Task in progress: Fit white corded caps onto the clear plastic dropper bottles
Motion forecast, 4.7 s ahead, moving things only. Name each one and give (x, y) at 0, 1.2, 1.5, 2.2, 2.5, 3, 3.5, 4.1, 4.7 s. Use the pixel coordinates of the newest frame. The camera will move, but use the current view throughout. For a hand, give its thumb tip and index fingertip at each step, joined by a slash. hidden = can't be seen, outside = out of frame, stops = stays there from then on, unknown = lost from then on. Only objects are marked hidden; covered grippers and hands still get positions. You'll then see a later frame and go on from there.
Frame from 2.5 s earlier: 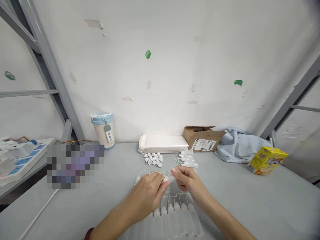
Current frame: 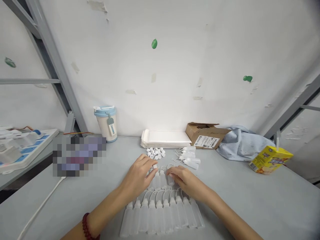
clear plastic dropper bottle: (170, 179) (167, 172) (167, 177) (170, 176) (171, 177) (171, 173) (171, 171) (170, 174) (171, 171)
white bottle cap: (155, 166) (160, 170) (161, 174) (165, 174) (165, 174) (165, 174) (165, 171) (163, 175) (166, 173)
left hand: (155, 168)/(159, 166) (162, 171)/(163, 170) (163, 174)/(163, 183) (165, 170)/(163, 183) (165, 175)/(165, 182) (166, 174)/(163, 180) (167, 171)/(165, 185) (166, 177)/(163, 184) (166, 174)/(164, 186)
right hand: (172, 173)/(168, 179) (171, 176)/(170, 181) (170, 177)/(171, 183) (173, 171)/(176, 173) (173, 168)/(175, 172) (171, 166)/(173, 175) (172, 169)/(170, 174) (171, 167)/(172, 178) (171, 164)/(178, 174)

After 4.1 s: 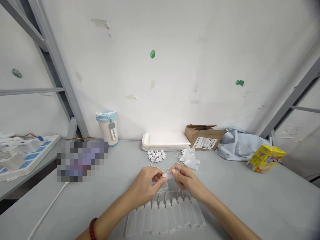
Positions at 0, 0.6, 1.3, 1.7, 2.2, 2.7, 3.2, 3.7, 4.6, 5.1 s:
clear plastic dropper bottle: (171, 175) (173, 172) (191, 153) (188, 154) hidden hidden hidden hidden hidden hidden
clear plastic dropper bottle: (165, 182) (165, 182) (165, 182) (165, 182) (165, 182) (167, 179) (165, 168) (166, 173) (168, 176) (168, 177)
white bottle cap: (165, 175) (167, 173) (185, 150) hidden hidden hidden hidden hidden hidden hidden
white bottle cap: hidden hidden (156, 154) (151, 159) (151, 159) (151, 163) (157, 167) (159, 171) (163, 174) (163, 175)
left hand: (167, 177)/(165, 184) (168, 174)/(166, 186) (158, 160)/(158, 162) (152, 162)/(152, 162) (152, 162)/(149, 161) (153, 165)/(151, 164) (159, 169)/(159, 167) (160, 170)/(162, 172) (162, 173)/(163, 177) (163, 177)/(164, 177)
right hand: (172, 167)/(173, 178) (172, 165)/(179, 174) (190, 152)/(186, 148) (189, 153)/(185, 149) (171, 170)/(166, 169) (168, 177)/(164, 181) (171, 176)/(166, 174) (169, 175)/(166, 180) (169, 176)/(162, 178) (168, 175)/(163, 177)

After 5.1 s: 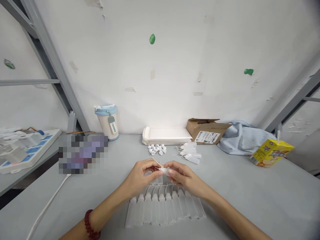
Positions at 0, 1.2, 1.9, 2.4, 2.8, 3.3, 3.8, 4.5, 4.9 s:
left hand: (163, 172)/(164, 172) (166, 172)/(168, 171) (167, 176)/(167, 171) (166, 175)/(167, 172) (166, 168)/(166, 171) (163, 166)/(163, 175) (166, 173)/(165, 178) (164, 172)/(166, 171) (164, 169)/(161, 183)
right hand: (168, 169)/(164, 172) (171, 167)/(169, 171) (171, 165)/(170, 169) (171, 165)/(170, 169) (170, 169)/(165, 167) (172, 165)/(167, 175) (172, 164)/(174, 177) (172, 165)/(170, 174) (172, 165)/(175, 177)

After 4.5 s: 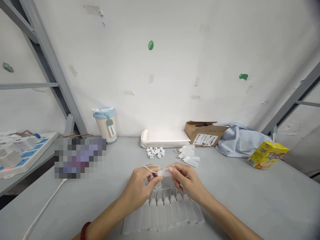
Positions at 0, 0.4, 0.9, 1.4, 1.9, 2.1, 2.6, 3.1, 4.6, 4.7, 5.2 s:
clear plastic dropper bottle: (166, 172) (167, 173) (170, 174) (187, 159) (190, 163) (190, 164) (191, 166) (191, 166) hidden hidden hidden
clear plastic dropper bottle: hidden hidden hidden (158, 179) (158, 179) (158, 179) (158, 179) (160, 181) (167, 166) stops
white bottle cap: (160, 173) (161, 174) (164, 175) (181, 158) (183, 162) (183, 163) (184, 165) (184, 165) hidden hidden hidden
white bottle cap: hidden hidden hidden hidden hidden hidden (155, 158) (149, 162) (153, 155) (147, 156) (149, 160)
left hand: (162, 176)/(164, 174) (162, 173)/(160, 187) (162, 177)/(166, 175) (147, 158)/(152, 157) (150, 156)/(154, 158) (151, 157)/(155, 158) (155, 159)/(156, 160) (149, 166)/(147, 166) (155, 156)/(156, 159) (150, 152)/(153, 154) (158, 173)/(160, 173)
right hand: (170, 168)/(168, 177) (170, 168)/(173, 180) (170, 163)/(179, 176) (185, 160)/(182, 160) (191, 165)/(189, 164) (191, 167)/(188, 165) (167, 184)/(159, 177) (164, 180)/(156, 181) (170, 169)/(165, 170) stops

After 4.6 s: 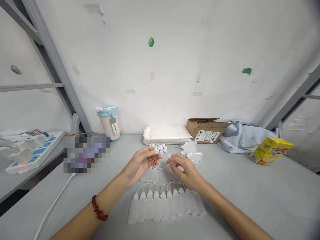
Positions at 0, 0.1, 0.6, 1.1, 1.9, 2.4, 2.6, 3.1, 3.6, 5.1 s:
clear plastic dropper bottle: (169, 161) (168, 160) (168, 162) (168, 165) (169, 163) (170, 162) (170, 162) (169, 163) (170, 165) (166, 169)
white bottle cap: (155, 151) (149, 151) (151, 155) (153, 159) (157, 163) (157, 164) (158, 164) (158, 163) (158, 162) (160, 168)
left hand: (157, 152)/(158, 154) (152, 148)/(155, 150) (160, 168)/(162, 168) (162, 157)/(165, 160) (163, 159)/(167, 158) (165, 160)/(167, 158) (165, 161)/(168, 160) (157, 154)/(163, 154) (169, 164)/(160, 158) (171, 170)/(164, 158)
right hand: (172, 164)/(167, 165) (172, 164)/(167, 165) (171, 165)/(167, 166) (169, 169)/(168, 161) (170, 164)/(167, 158) (170, 163)/(169, 157) (171, 164)/(168, 155) (170, 167)/(166, 156) (170, 168)/(165, 158) (173, 171)/(161, 170)

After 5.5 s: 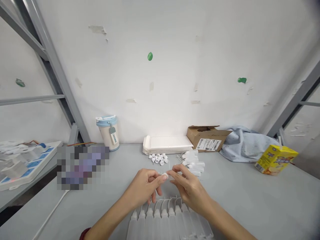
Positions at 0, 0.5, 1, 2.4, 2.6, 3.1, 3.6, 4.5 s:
white bottle cap: (165, 176) (164, 177) (165, 177) (166, 178) (166, 177) (165, 176) (166, 178) (165, 183)
left hand: (167, 176)/(162, 188) (165, 180)/(166, 187) (166, 179)/(169, 181) (167, 180)/(168, 181) (167, 177)/(168, 184) (166, 178)/(167, 181) (168, 177)/(165, 182) (167, 176)/(164, 195)
right hand: (177, 179)/(165, 174) (177, 181)/(164, 174) (176, 181)/(167, 176) (178, 180)/(168, 174) (180, 180)/(166, 173) (175, 180)/(166, 171) (173, 181)/(170, 176) (171, 178)/(169, 183)

